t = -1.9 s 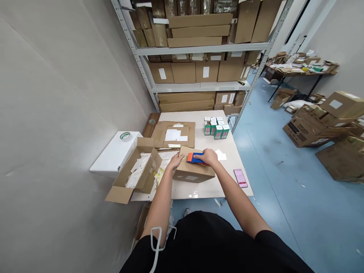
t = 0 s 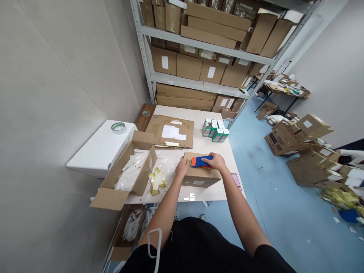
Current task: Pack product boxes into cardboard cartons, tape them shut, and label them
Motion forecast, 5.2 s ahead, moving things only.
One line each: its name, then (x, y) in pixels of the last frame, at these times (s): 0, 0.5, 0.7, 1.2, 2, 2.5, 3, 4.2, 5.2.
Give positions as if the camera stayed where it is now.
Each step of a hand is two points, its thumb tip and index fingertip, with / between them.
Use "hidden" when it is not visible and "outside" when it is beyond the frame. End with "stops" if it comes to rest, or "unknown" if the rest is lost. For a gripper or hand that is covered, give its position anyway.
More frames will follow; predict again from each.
orange and blue tape dispenser: (201, 162) (201, 162) (201, 162) (202, 161) (213, 162) (231, 165) (235, 168) (227, 180) (224, 184)
right hand: (202, 159)/(208, 160) (202, 161)/(208, 163) (201, 160)/(209, 163) (201, 159)/(209, 162) (211, 160)/(221, 162) (229, 163)/(240, 166) (234, 167)/(244, 169) (231, 181)/(230, 185) (217, 168)/(217, 168)

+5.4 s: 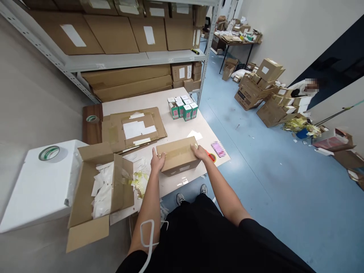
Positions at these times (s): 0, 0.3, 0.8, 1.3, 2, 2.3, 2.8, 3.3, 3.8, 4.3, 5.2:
small brown cardboard carton: (178, 156) (176, 153) (173, 147) stops
bunch of white labels: (195, 136) (195, 136) (195, 136) (195, 136) (191, 139) (192, 138) (195, 133) (201, 131) (200, 130) (198, 132) (197, 135)
left hand: (164, 153)/(156, 148) (161, 153)/(156, 144) (166, 163)/(164, 155) (182, 147)/(182, 140) (187, 149)/(183, 142) (186, 148)/(183, 142) (193, 135)/(193, 129) (199, 127)/(196, 128) (195, 125)/(192, 127) (194, 130)/(191, 128) (187, 124)/(183, 126)

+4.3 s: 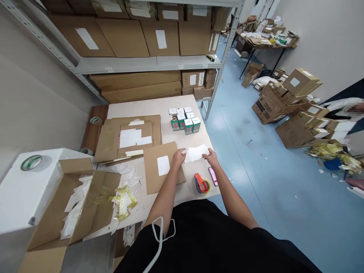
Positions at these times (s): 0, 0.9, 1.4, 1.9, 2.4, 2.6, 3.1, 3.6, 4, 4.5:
single white label: hidden (167, 151) (168, 152) (177, 162) (172, 163) (168, 163) (129, 192) outside outside outside
label backing paper: hidden hidden hidden hidden hidden hidden hidden (72, 256) outside hidden
left hand: (188, 154)/(187, 150) (172, 158)/(170, 156) (173, 159)/(171, 157) (181, 162)/(178, 159) (168, 165)/(174, 164) (168, 169)/(169, 167) (128, 201)/(132, 200) outside outside outside
right hand: (203, 155)/(203, 152) (181, 161)/(181, 161) (181, 162)/(182, 162) (179, 162)/(180, 162) (176, 164)/(177, 165) (171, 168)/(173, 168) (131, 196)/(138, 185) (67, 263)/(79, 255) outside outside

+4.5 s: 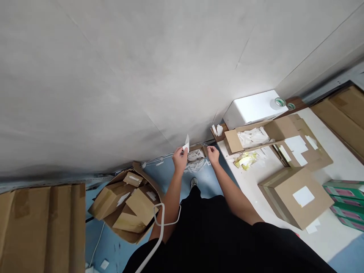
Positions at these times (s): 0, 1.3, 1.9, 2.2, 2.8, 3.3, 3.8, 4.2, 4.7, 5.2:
small brown cardboard carton: (297, 196) (297, 196) (297, 196) (297, 196) (297, 196) (297, 186) (297, 182) (301, 174) (301, 172) (305, 177)
single white label: (187, 143) (322, 194) (313, 193) (309, 192) (303, 189) (300, 187) (300, 182) (299, 164) (298, 163) hidden
left hand: (186, 148)/(188, 150) (301, 189)/(299, 187) (291, 188)/(292, 187) (290, 188)/(289, 186) (292, 191)/(297, 186) (292, 189)/(296, 183) (297, 185)/(294, 176) (292, 170)/(285, 165) (275, 180)/(285, 167) unknown
right hand: (208, 146)/(206, 148) (311, 196)/(308, 195) (304, 197)/(305, 196) (301, 195)/(303, 196) (293, 202)/(294, 195) (292, 212)/(300, 218) (299, 212)/(299, 212) (289, 190)/(293, 183) (282, 181)/(288, 182) (280, 187)/(298, 186)

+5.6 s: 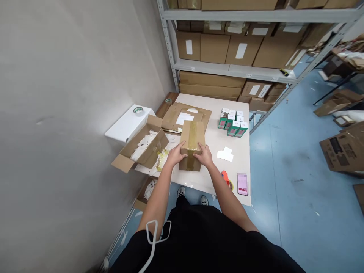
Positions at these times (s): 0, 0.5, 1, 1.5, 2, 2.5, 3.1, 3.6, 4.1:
small brown cardboard carton: (192, 144) (170, 142) outside outside outside outside outside outside hidden
left hand: (186, 155)/(185, 140) (172, 169)/(163, 152) outside outside outside outside outside (160, 172)/(157, 161) (188, 145)/(188, 136)
right hand: (193, 154)/(198, 142) (180, 164)/(181, 146) outside/(88, 249) outside outside outside (113, 260)/(105, 250) (171, 166)/(169, 158) (201, 143)/(203, 135)

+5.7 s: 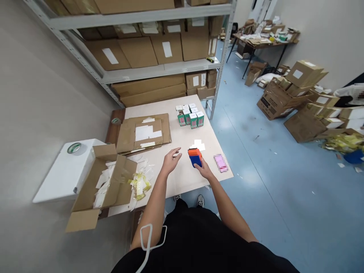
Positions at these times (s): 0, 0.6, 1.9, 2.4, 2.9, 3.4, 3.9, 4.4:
orange and blue tape dispenser: (195, 157) (179, 157) (75, 176) (65, 185) (62, 180) (62, 180) (62, 180) hidden
left hand: (181, 153)/(182, 148) (169, 148)/(169, 150) outside unknown
right hand: (195, 163)/(197, 155) (177, 167)/(178, 161) (69, 188)/(73, 183) (65, 184)/(61, 178) (126, 147)/(124, 139) (180, 146)/(179, 142) (194, 133)/(194, 126) (195, 129)/(195, 122)

